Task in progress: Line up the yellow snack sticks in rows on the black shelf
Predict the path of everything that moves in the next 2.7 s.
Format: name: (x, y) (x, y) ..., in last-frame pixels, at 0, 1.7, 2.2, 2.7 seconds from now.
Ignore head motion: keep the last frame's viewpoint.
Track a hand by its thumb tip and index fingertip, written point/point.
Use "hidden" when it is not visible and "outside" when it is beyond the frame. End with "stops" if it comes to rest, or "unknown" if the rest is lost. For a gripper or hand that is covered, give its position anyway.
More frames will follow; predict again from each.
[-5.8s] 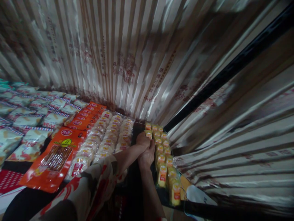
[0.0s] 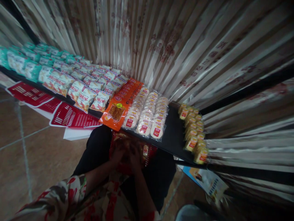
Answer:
right hand: (129, 148)/(130, 145) (131, 152)/(129, 147) (132, 151)/(130, 147) (132, 155)/(133, 150)

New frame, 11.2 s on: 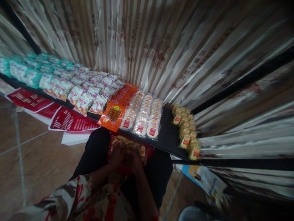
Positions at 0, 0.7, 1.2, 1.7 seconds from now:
bunch of yellow snack stick packs: hidden (130, 152) (131, 150) (139, 150)
left hand: (123, 150)/(126, 146) (124, 148)/(126, 151) (125, 151)/(128, 152) (133, 156)/(135, 156)
right hand: (130, 149)/(129, 148) (134, 150)/(132, 153) (135, 150)/(133, 154) (140, 153)/(138, 152)

